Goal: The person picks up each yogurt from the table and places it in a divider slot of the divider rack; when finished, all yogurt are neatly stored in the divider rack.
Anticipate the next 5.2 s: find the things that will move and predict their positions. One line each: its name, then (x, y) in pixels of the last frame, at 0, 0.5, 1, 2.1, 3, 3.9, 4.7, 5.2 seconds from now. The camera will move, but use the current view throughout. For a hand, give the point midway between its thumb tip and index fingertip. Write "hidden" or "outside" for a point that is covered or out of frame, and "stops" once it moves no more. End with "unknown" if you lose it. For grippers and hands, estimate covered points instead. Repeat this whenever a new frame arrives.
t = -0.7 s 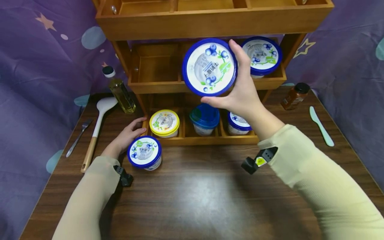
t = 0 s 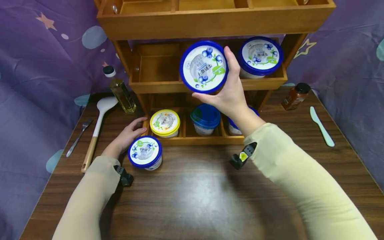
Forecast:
blue-rimmed blueberry yogurt cup: (204, 67) (203, 63) (201, 60) stops
right hand: (215, 76) (213, 71) (211, 65) (213, 61) (214, 77) (185, 112) (157, 151) (155, 151)

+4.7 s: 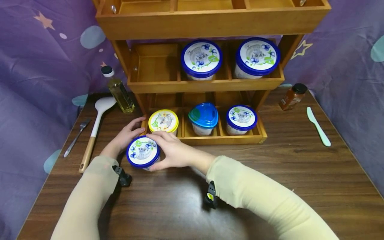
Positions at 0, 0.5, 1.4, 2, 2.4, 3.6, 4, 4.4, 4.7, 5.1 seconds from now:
blue-rimmed blueberry yogurt cup: (143, 153) (142, 154) (143, 156) (146, 142) (149, 118) (150, 68) (149, 64) (147, 64) stops
right hand: (156, 151) (153, 151) (151, 156) (155, 144) (158, 121) (159, 76) (157, 73) (154, 71) (152, 69) (153, 65)

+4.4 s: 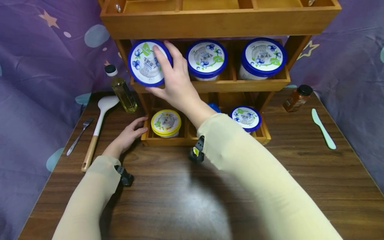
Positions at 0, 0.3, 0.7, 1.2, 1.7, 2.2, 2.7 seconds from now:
right hand: (158, 71) (156, 69) (157, 65) (159, 64) (161, 69) (172, 86) unknown

